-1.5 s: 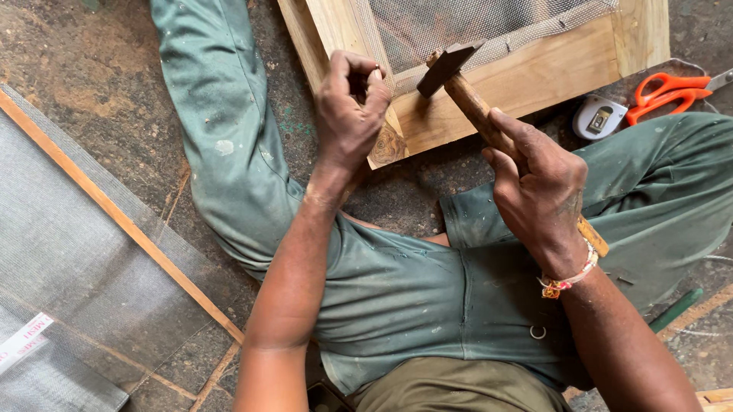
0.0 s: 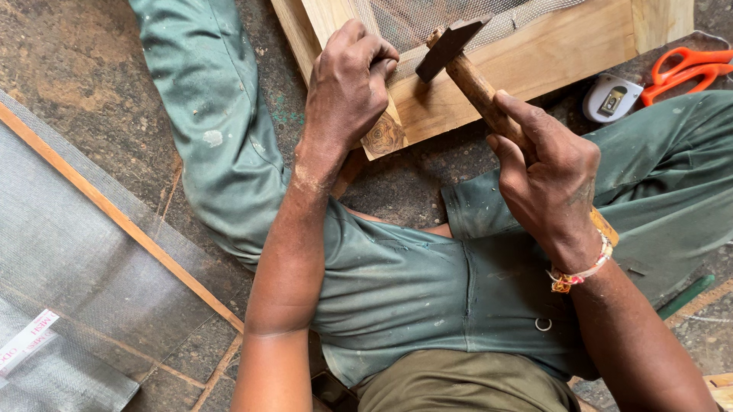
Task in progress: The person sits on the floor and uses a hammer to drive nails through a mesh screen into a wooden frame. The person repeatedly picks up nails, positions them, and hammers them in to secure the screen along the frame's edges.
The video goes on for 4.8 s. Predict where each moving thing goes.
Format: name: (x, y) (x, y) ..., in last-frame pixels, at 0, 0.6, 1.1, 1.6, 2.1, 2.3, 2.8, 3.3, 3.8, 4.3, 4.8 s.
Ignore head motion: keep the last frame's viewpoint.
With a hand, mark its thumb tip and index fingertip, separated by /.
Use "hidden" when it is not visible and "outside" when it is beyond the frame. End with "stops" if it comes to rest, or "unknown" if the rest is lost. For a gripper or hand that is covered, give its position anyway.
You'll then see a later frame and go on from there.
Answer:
wooden-handled hammer: (486, 101) (486, 101) (475, 93) (469, 91) (465, 89) (468, 86) (469, 87) (469, 89) (461, 89) (476, 80) (466, 98)
right hand: (495, 134)/(504, 96) (497, 134)/(504, 97) (489, 131)/(493, 95) (488, 129)/(492, 94) (489, 129)/(486, 94) (488, 127)/(489, 92) (491, 126)/(491, 90) (490, 125)/(489, 92) (482, 129)/(476, 96) (491, 122)/(495, 95) (487, 133)/(487, 94)

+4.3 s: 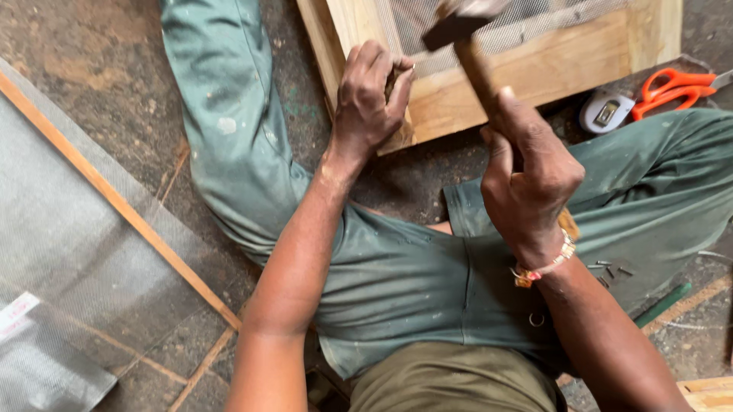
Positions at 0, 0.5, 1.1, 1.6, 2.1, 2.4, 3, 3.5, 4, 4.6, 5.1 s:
wooden-handled hammer: (483, 86) (475, 102) (541, 104) (490, 118) (533, 82) (527, 86) (516, 82) (523, 97) (521, 93) (500, 110) (510, 173)
wooden frame with mesh screen: (504, 25) (504, 25) (504, 25) outside outside outside outside outside outside outside outside
left hand: (406, 76)/(398, 70) (405, 75)/(399, 69) (421, 37)/(402, 15) (423, 23)/outside (423, 22)/outside (425, 21)/outside (424, 17)/outside (427, 12)/outside (403, 3)/outside (405, 2)/outside outside
right hand: (494, 125)/(502, 99) (490, 136)/(495, 97) (513, 180)/(557, 89) (488, 156)/(511, 100) (510, 133)/(535, 83) (513, 140)/(528, 83) (540, 122)/(538, 63) (518, 157)/(522, 101) (523, 156)/(524, 119) (520, 164)/(514, 123) (513, 220)/(524, 165)

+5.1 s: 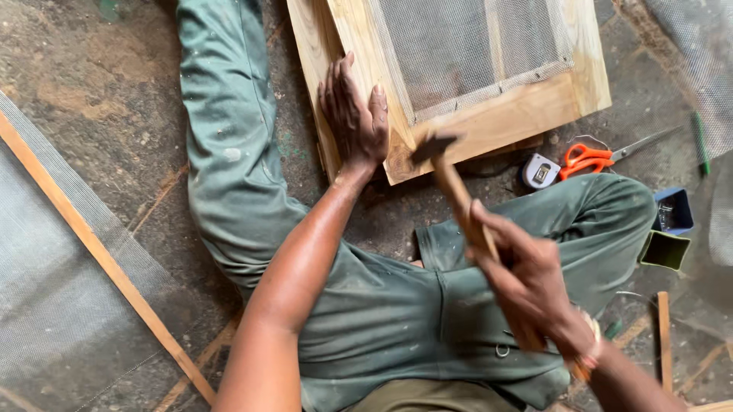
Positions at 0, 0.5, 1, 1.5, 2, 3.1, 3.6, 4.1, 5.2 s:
wooden-handled hammer: (467, 212) (464, 293) (464, 293) (464, 293) (464, 293) (464, 293) (464, 293) (452, 301) (462, 274)
wooden frame with mesh screen: (470, 46) (459, 19) (477, 5) (511, 23) (488, 28) (436, 88) stops
small metal nail: hidden hidden hidden hidden hidden hidden (510, 285) (366, 113) (358, 117)
left hand: (376, 87)/(347, 54) (344, 10)/outside outside outside (347, 102)/(291, 76) (314, 140)/(288, 123) (506, 293)/(507, 278) (368, 114)/(362, 119) (357, 115)/(351, 123)
right hand: (475, 254)/(477, 207) (460, 268)/(463, 266) (512, 202)/(523, 178) (579, 180)/(593, 162) (608, 127)/(627, 105) (587, 327)/(595, 320) (515, 294)/(532, 282) (433, 277)/(449, 237) (439, 264)/(442, 222)

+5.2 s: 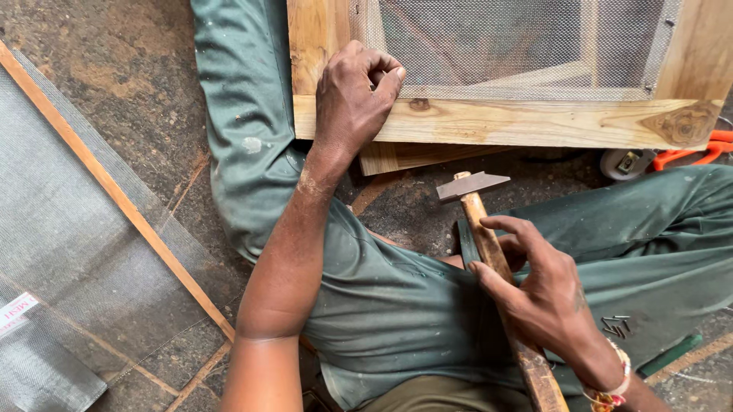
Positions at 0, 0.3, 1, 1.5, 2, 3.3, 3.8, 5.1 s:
wooden-handled hammer: (502, 280) (503, 279) (500, 35) (474, 17) (475, 18) (507, 144) (505, 141) (451, 124)
right hand: (476, 267)/(488, 218) (480, 270)/(494, 221) (490, 75)/(481, 2) (485, 51)/(462, 14) (487, 60)/(466, 11) (503, 167)/(512, 113) (499, 166)/(510, 110) (484, 133)/(473, 99)

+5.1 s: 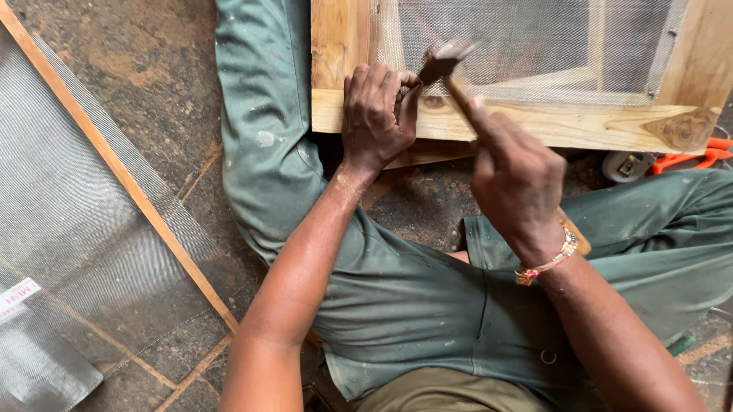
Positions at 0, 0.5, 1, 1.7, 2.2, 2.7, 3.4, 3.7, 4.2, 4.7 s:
wooden-handled hammer: (473, 114) (483, 114) (554, 193) (486, 157) (476, 168) (492, 168) (491, 129) (477, 139) (472, 180) (465, 302)
wooden frame with mesh screen: (521, 44) (521, 44) (521, 44) (528, 14) (523, 16) (528, 17) (537, 18) (535, 15) outside (522, 25)
small metal nail: (419, 86) (430, 80) (433, 91) stops
left hand: (415, 88)/(410, 86) (416, 87)/(413, 86) (426, 87)/(425, 85) (348, 25)/outside (348, 25)/(307, 1) (350, 24)/(307, 1) (350, 22)/outside (348, 19)/outside (339, 12)/(306, 3) (327, 2)/(309, 24)
right hand: (491, 135)/(484, 102) (498, 139)/(494, 102) (528, 191)/(552, 120) (479, 172)/(500, 122) (471, 173)/(483, 125) (495, 161)/(496, 113) (499, 170)/(496, 133) (492, 173)/(493, 133) (488, 200)/(491, 157) (460, 284)/(461, 255)

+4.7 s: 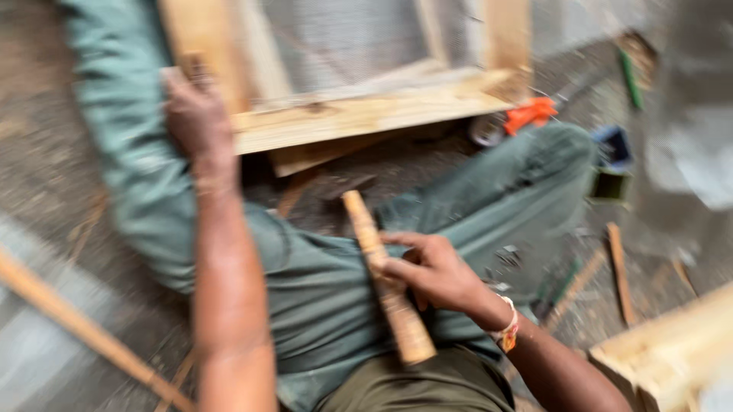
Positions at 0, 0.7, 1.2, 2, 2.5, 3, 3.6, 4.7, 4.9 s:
wooden-handled hammer: (384, 269) (394, 265) (394, 265) (394, 265) (394, 265) (390, 247) (451, 75) (399, 26) (404, 18)
wooden frame with mesh screen: (361, 40) (374, 52) stops
small metal nail: hidden hidden (526, 263) (452, 224) (344, 90) (340, 92) (343, 89) (340, 81) (340, 81)
left hand: (196, 47)/(185, 71) (181, 73)/(172, 85) (181, 70)/(168, 74) (450, 224)/(448, 216) (340, 89)/(335, 97) (336, 91)/(332, 96) (338, 92)/(331, 98) (338, 84)/(331, 93) (337, 86)/(328, 83)
right hand: (383, 263)/(379, 240) (509, 259)/(511, 253) (540, 267)/(535, 247) (459, 227)/(469, 214) (394, 226)/(395, 204) (364, 252)/(365, 213) (453, 129)/(440, 88) (415, 59)/(396, 41) (420, 55)/(401, 28)

